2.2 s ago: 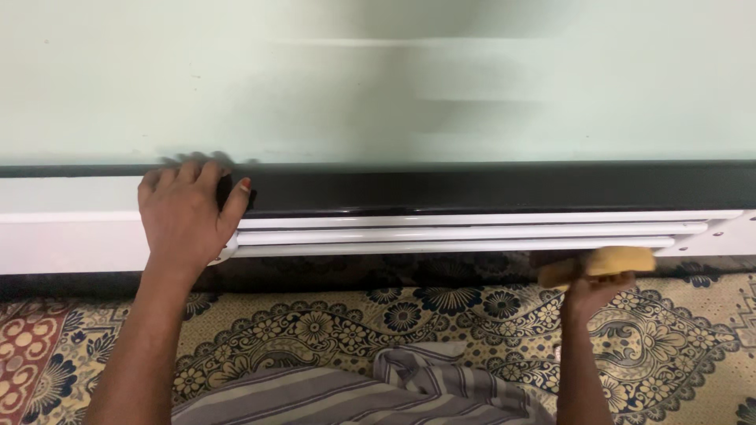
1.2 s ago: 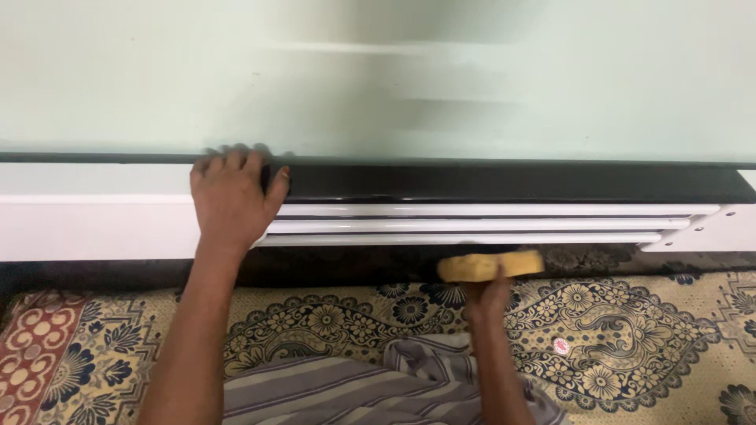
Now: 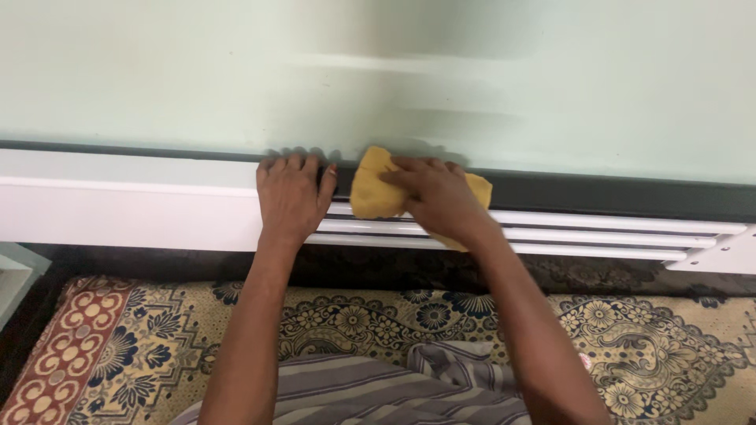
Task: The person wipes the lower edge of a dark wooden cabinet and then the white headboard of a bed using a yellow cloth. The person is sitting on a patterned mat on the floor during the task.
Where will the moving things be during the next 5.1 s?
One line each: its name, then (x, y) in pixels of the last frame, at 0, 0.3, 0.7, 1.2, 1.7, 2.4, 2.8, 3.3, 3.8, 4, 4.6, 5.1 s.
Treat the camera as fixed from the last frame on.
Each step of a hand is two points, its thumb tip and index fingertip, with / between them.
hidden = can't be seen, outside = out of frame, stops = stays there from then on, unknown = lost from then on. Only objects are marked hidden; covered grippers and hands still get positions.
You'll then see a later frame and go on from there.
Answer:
yellow sponge cloth: (416, 195) (524, 193) (385, 186) (406, 186) (625, 197) (690, 195) (692, 229) (625, 254) (465, 248) (410, 244) (366, 234) (513, 237)
left hand: (331, 167)/(316, 164) (334, 166)/(318, 169) (276, 141)/(302, 146) (346, 157)/(348, 155) (419, 165)/(390, 172) (416, 165)/(388, 170) (416, 167)/(388, 170) (419, 165)/(394, 173) (404, 164)/(382, 172) (333, 148)/(320, 172) (343, 158)/(328, 172) (345, 161)/(322, 164)
right hand: (412, 205)/(387, 177) (515, 198)/(490, 173) (386, 191)/(350, 177) (408, 195)/(371, 177) (629, 204)/(609, 171) (707, 210)/(695, 169) (679, 227)/(747, 219) (617, 237)/(648, 227) (445, 251)/(461, 211) (390, 256)/(396, 213) (358, 242)/(335, 220) (502, 247)/(487, 219)

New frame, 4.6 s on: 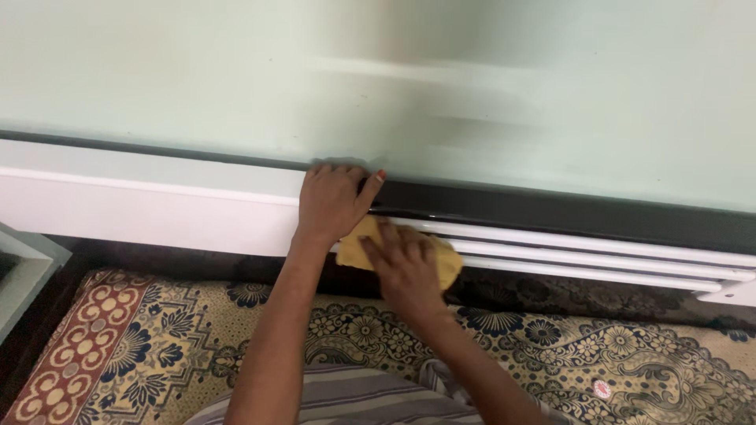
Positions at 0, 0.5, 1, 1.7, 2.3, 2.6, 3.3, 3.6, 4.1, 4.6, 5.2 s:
yellow sponge cloth: (397, 253) (555, 269) (665, 283) (593, 278) (362, 272) (403, 254) (366, 254) (402, 247) (406, 245) (428, 248) (408, 249)
left hand: (380, 173)/(362, 185) (383, 176)/(357, 176) (366, 166)/(342, 167) (368, 168)/(345, 170) (366, 173)/(350, 176) (364, 174)/(350, 181) (378, 180)/(362, 178) (378, 185)/(354, 174) (373, 225)/(363, 169) (385, 208)/(359, 169) (385, 226)/(359, 169)
right hand: (387, 260)/(366, 236) (541, 279)/(528, 247) (666, 308)/(677, 269) (591, 267)/(627, 266) (359, 295)/(363, 254) (394, 267)/(386, 230) (348, 263)/(335, 231) (385, 254)/(364, 228) (387, 259)/(378, 227) (409, 259)/(397, 226) (391, 252)/(377, 221)

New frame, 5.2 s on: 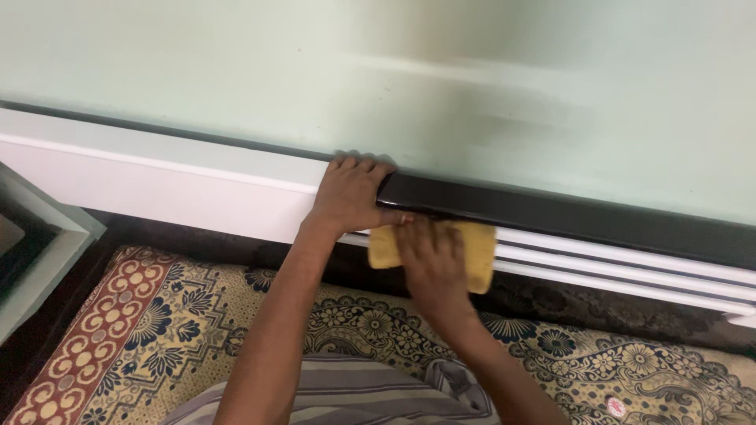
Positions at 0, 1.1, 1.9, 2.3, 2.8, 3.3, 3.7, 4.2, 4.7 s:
yellow sponge cloth: (432, 250) (435, 261) (395, 272) (424, 273) (579, 305) (583, 290) (607, 290) (557, 283) (701, 310)
left hand: (410, 225)/(388, 167) (408, 222)/(387, 170) (400, 218)/(385, 169) (396, 213)/(386, 169) (407, 223)/(405, 162) (448, 228)/(445, 193) (460, 234)/(460, 183) (486, 232)/(487, 185) (479, 229)/(481, 184)
right hand: (414, 251)/(402, 220) (432, 283)/(403, 242) (391, 292)/(369, 253) (422, 290)/(400, 252) (558, 315)/(548, 274) (560, 298)/(567, 258) (580, 296)/(622, 279) (540, 298)/(562, 267) (701, 313)/(738, 298)

